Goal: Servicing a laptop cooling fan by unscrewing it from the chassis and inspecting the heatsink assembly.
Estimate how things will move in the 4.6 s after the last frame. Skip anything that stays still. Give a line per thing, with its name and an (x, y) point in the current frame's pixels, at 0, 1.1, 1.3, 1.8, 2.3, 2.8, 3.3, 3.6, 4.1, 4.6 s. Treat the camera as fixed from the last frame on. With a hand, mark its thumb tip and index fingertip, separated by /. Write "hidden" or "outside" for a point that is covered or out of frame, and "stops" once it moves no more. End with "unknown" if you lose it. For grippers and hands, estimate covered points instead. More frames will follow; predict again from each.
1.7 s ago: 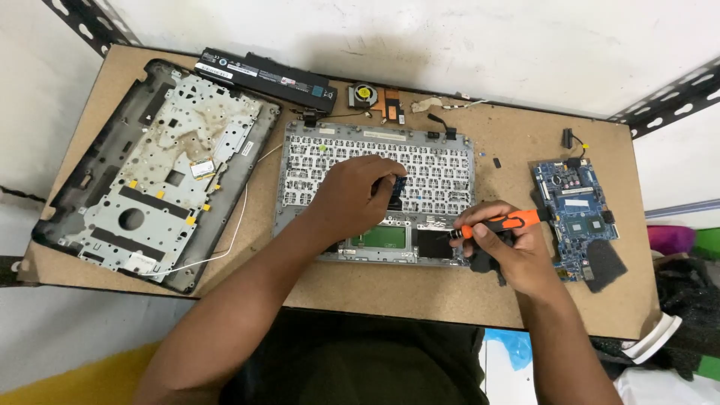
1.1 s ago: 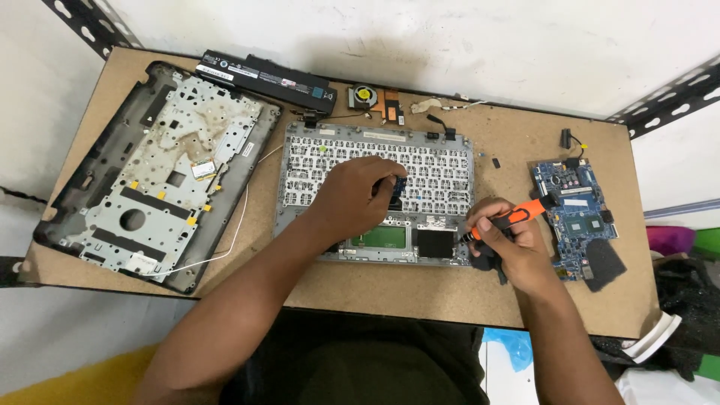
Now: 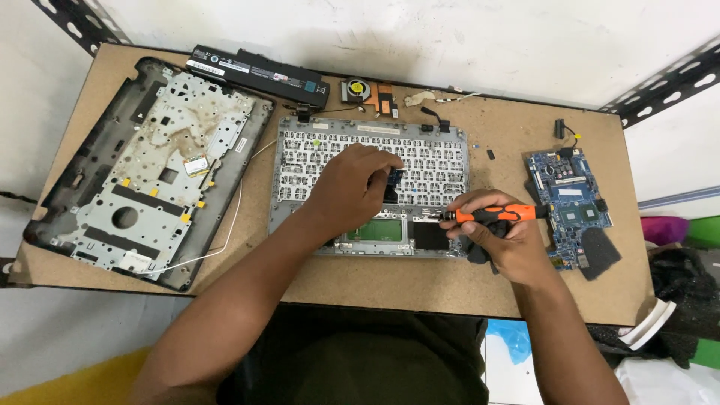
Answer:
orange and black screwdriver: (493, 214) (494, 208) (500, 205) (490, 215) (488, 210) (492, 210) (495, 209) (497, 205) (491, 208) (506, 186)
right hand: (461, 223)/(462, 213) (465, 220)/(461, 207) (471, 216)/(468, 206) (457, 225)/(451, 220) (462, 217)/(455, 218) (466, 215)/(460, 215) (467, 214)/(462, 210) (470, 213)/(464, 206) (464, 218)/(459, 211) (484, 198)/(479, 191)

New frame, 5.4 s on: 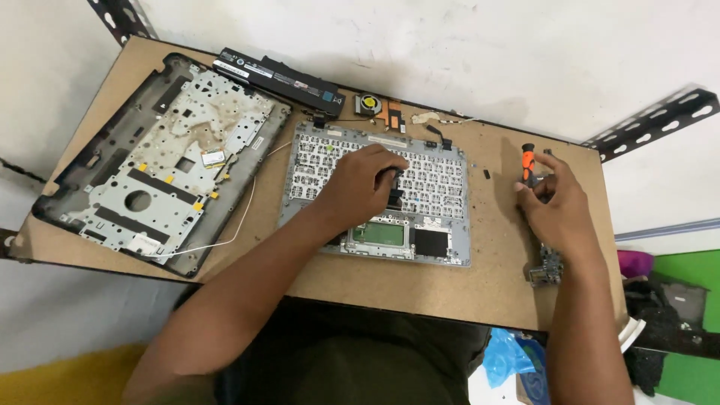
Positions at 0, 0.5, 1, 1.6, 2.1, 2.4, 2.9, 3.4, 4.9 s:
orange and black screwdriver: (528, 173) (502, 178) (503, 177) (499, 175) (503, 182) stops
dark grey cloth: (544, 189) (515, 195) (515, 192) (514, 189) (551, 182) (535, 161) (495, 173) (475, 170) (445, 182)
small blue circuit board: (397, 174) (397, 175) (397, 172) (395, 173) (393, 164) (398, 162) (419, 165) (422, 170) (413, 173)
left hand: (390, 175)/(409, 165) (391, 168)/(409, 164) (392, 165)/(407, 161) (392, 167)/(407, 163) (387, 167)/(406, 158) (399, 164)/(404, 143) (414, 170)/(414, 157) (416, 178)/(416, 170) (416, 182)/(409, 176)
right hand: (523, 186)/(534, 154) (496, 193)/(504, 177) (493, 191)/(505, 179) (496, 186)/(507, 176) (533, 165)/(543, 152) (533, 173)/(554, 121) (490, 171)/(512, 162) (462, 164)/(486, 157) (434, 178)/(446, 158)

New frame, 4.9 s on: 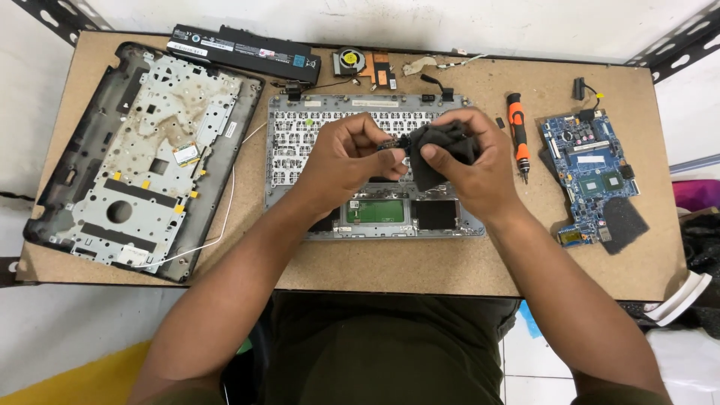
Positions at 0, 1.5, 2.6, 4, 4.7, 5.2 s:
dark grey cloth: (439, 149) (454, 151) (447, 148) (450, 156) stops
left hand: (402, 155)/(395, 148) (396, 140)/(407, 140) (395, 158)/(397, 131) (401, 160)/(403, 142) (400, 156)/(400, 136) (390, 140)/(393, 125)
right hand: (424, 146)/(438, 119) (439, 138)/(445, 132) (431, 140)/(444, 131) (433, 142)/(445, 141) (429, 143)/(442, 139) (429, 144)/(440, 135)

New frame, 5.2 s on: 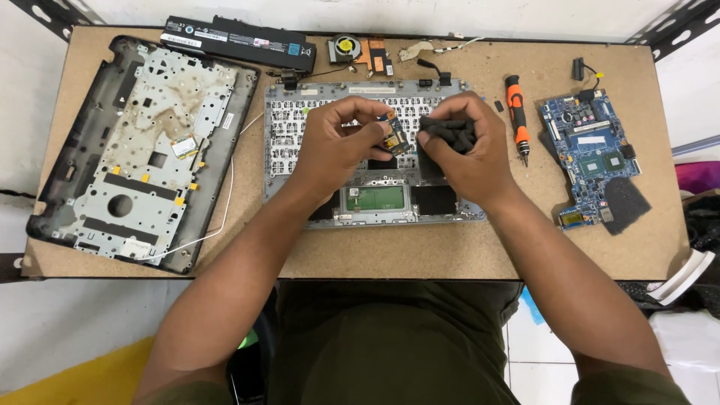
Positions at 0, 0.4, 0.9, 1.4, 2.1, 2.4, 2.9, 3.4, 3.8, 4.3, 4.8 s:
dark grey cloth: (443, 139) (435, 152) (438, 157) (436, 156) (438, 152) (440, 148) (441, 148) (444, 147) (449, 130) (431, 145) (429, 150)
small blue circuit board: (393, 135) (395, 138) (400, 147) (402, 146) (403, 135) (407, 128) (402, 134) (405, 129) (410, 135) (408, 129) (405, 128)
left hand: (387, 126)/(389, 111) (390, 129)/(394, 116) (397, 137)/(405, 120) (397, 136)/(402, 117) (397, 134)/(402, 113) (400, 143)/(403, 121) (392, 138)/(402, 120) (397, 140)/(400, 118) (403, 146)/(406, 123) (398, 135)/(397, 117) (400, 136)/(399, 118)
right hand: (426, 128)/(437, 119) (413, 143)/(407, 137) (415, 153)/(408, 151) (412, 149)/(408, 144) (414, 140)/(412, 141) (415, 135)/(416, 136) (416, 130)/(414, 128) (423, 132)/(417, 132) (437, 107)/(442, 90) (438, 110)/(428, 113) (420, 132)/(424, 118)

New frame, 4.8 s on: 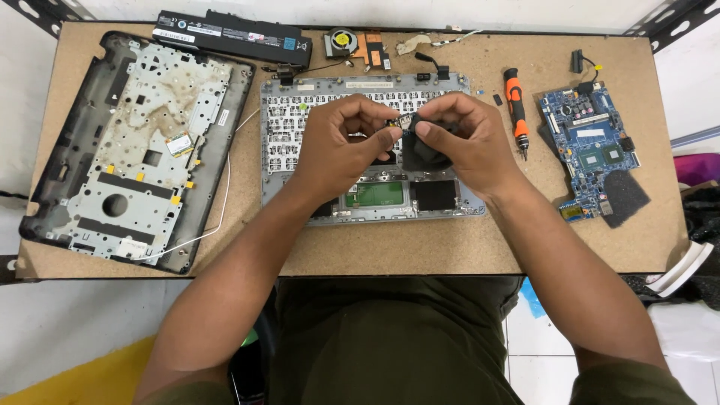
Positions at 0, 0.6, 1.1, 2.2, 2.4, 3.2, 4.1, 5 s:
dark grey cloth: (428, 145) (432, 143) (433, 141) (440, 138) (440, 137) (436, 145) (432, 145) (426, 132)
small blue circuit board: (403, 123) (406, 125) (405, 123) (404, 133) (403, 133) (389, 134) (389, 129) (378, 117)
right hand: (417, 127)/(421, 112) (417, 128)/(424, 117) (429, 117)/(431, 101) (420, 125)/(423, 108) (424, 120)/(424, 107) (422, 131)/(425, 121) (414, 130)/(417, 117) (422, 121)/(422, 108)

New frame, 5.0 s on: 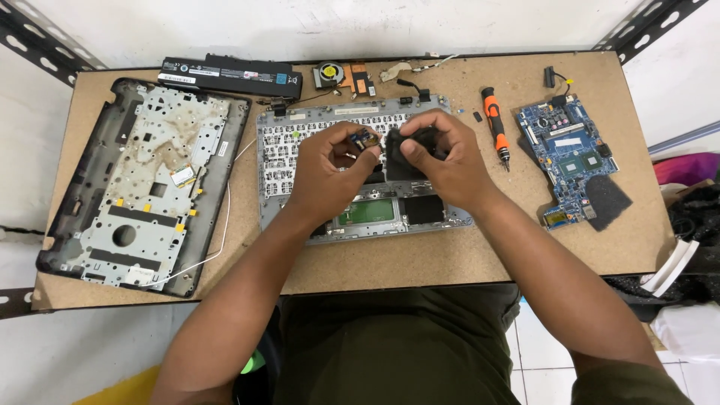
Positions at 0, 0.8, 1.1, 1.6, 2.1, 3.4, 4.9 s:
dark grey cloth: (408, 151) (417, 146) (413, 161) (415, 147) (427, 140) (432, 147) (418, 158)
small blue circuit board: (363, 139) (390, 144) (389, 144) (391, 144) (382, 138) (388, 144) (393, 149)
left hand: (375, 151)/(377, 136) (389, 161)/(390, 147) (387, 162)/(383, 142) (382, 157)/(381, 140) (375, 152)/(377, 133) (377, 155)/(381, 135) (386, 158)/(386, 148)
right hand: (403, 141)/(404, 129) (403, 149)/(408, 124) (410, 136)/(396, 133) (412, 136)/(410, 114) (424, 129)/(425, 108) (423, 136)/(421, 120) (405, 141)/(395, 135)

